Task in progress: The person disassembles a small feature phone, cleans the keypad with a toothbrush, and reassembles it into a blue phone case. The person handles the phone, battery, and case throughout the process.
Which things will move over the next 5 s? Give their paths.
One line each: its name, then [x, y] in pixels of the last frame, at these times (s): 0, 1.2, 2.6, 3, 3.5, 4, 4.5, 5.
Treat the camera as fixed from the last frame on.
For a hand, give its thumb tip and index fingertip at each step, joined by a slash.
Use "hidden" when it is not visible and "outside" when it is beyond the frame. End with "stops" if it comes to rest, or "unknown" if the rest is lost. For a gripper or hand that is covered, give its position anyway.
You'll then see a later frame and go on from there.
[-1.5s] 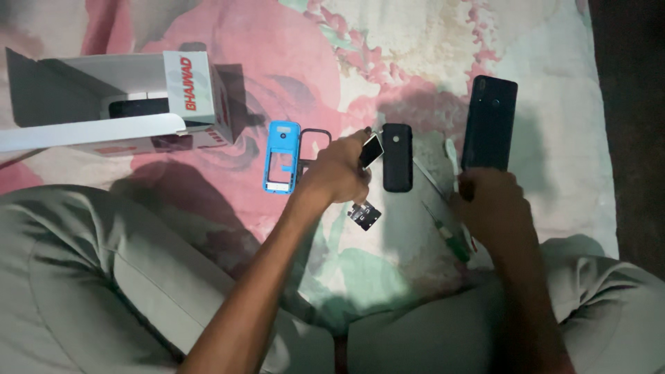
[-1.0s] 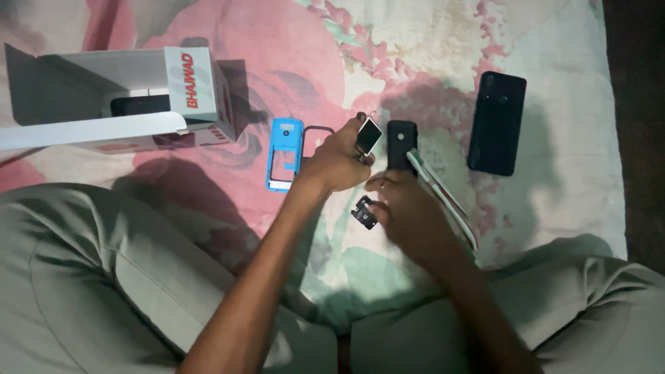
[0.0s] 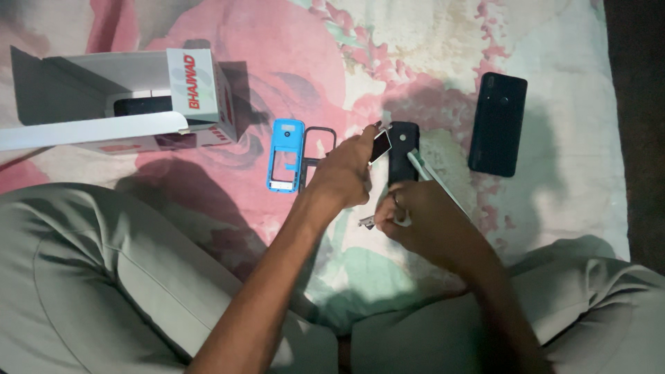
phone circuit board with screen: [376, 151] [425, 143] [426, 144] [428, 144] [427, 143] [427, 142] [430, 140] [430, 137]
black keypad membrane: [368, 221] [419, 169] [418, 170] [419, 170] [419, 170] [421, 169] stops
left hand: [359, 182]/[369, 143] [408, 92]/[437, 122] [414, 95]/[438, 119] [414, 97]/[439, 120] [412, 98]/[434, 119] [408, 125]/[433, 117] [415, 184]/[437, 118] [416, 183]/[436, 117]
right hand: [382, 228]/[382, 226] [440, 167]/[440, 154] [438, 166]/[443, 158] [440, 166]/[444, 158] [441, 165]/[444, 157] [441, 165]/[446, 157] [444, 162]/[448, 154] [445, 159]/[450, 153]

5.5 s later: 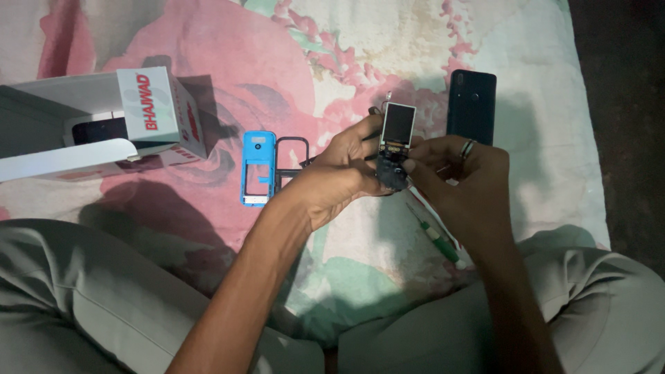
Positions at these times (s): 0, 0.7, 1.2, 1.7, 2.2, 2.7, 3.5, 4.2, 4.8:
left hand: [383, 193]/[398, 120] [386, 194]/[403, 120] [387, 192]/[404, 120] [387, 193]/[407, 123] [389, 188]/[409, 122] [390, 190]/[408, 125] [392, 189]/[409, 127] [382, 184]/[402, 117] [381, 185]/[405, 117]

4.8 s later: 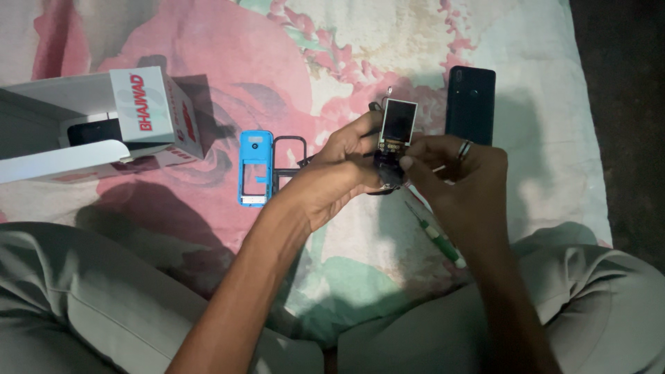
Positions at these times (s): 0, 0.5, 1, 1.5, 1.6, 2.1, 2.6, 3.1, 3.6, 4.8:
black keypad membrane: [390, 172] [391, 166] [399, 159] [390, 168] stops
left hand: [378, 184]/[402, 115] [374, 178]/[404, 115] [379, 161]/[410, 120] [377, 165]/[402, 118] [375, 166]/[400, 118] [387, 161]/[405, 119] [387, 157]/[402, 115] [388, 157]/[403, 115] [385, 155]/[407, 115] [392, 154]/[407, 116]
right hand: [405, 161]/[406, 155] [409, 160]/[409, 152] [420, 159]/[424, 152] [409, 162]/[411, 156] [409, 160]/[411, 154] [410, 159]/[412, 153] stops

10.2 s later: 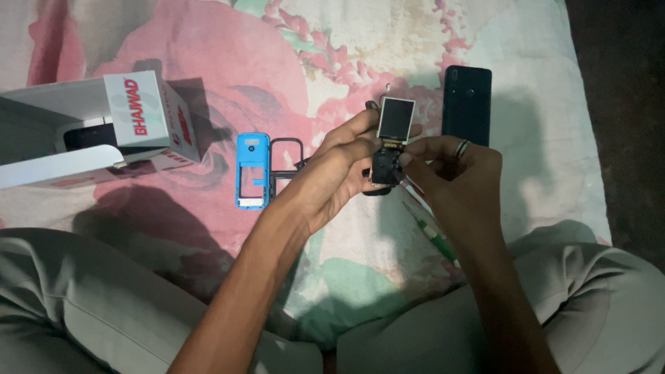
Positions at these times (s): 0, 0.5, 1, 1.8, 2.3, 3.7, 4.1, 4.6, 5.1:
left hand: [377, 140]/[400, 117] [377, 142]/[398, 117] [377, 145]/[401, 116] [378, 142]/[402, 114] [376, 145]/[399, 114] [389, 183]/[408, 120] [380, 180]/[404, 117] [382, 163]/[408, 118] [381, 164]/[408, 114]

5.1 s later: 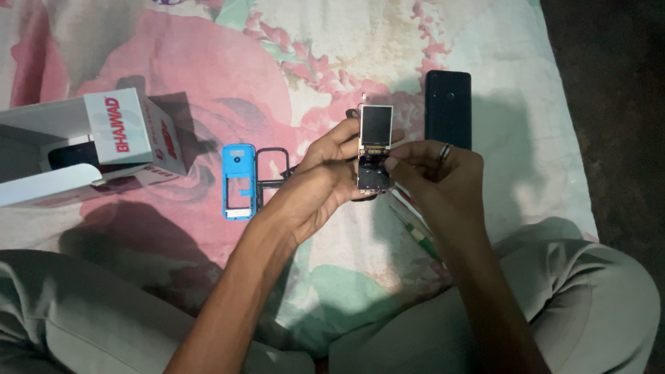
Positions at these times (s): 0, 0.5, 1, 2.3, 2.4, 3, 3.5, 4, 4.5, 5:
left hand: [359, 172]/[382, 122] [360, 172]/[381, 123] [363, 173]/[381, 121] [365, 156]/[382, 126] [364, 155]/[378, 125] [363, 165]/[379, 119] [369, 191]/[382, 115] stops
right hand: [390, 163]/[390, 158] [391, 161]/[390, 156] [391, 163]/[390, 157] [386, 167]/[386, 158] [382, 170]/[382, 156] [379, 184]/[382, 148] [380, 185]/[384, 146] [389, 181]/[384, 151] [390, 185]/[388, 158] [390, 182]/[388, 155]

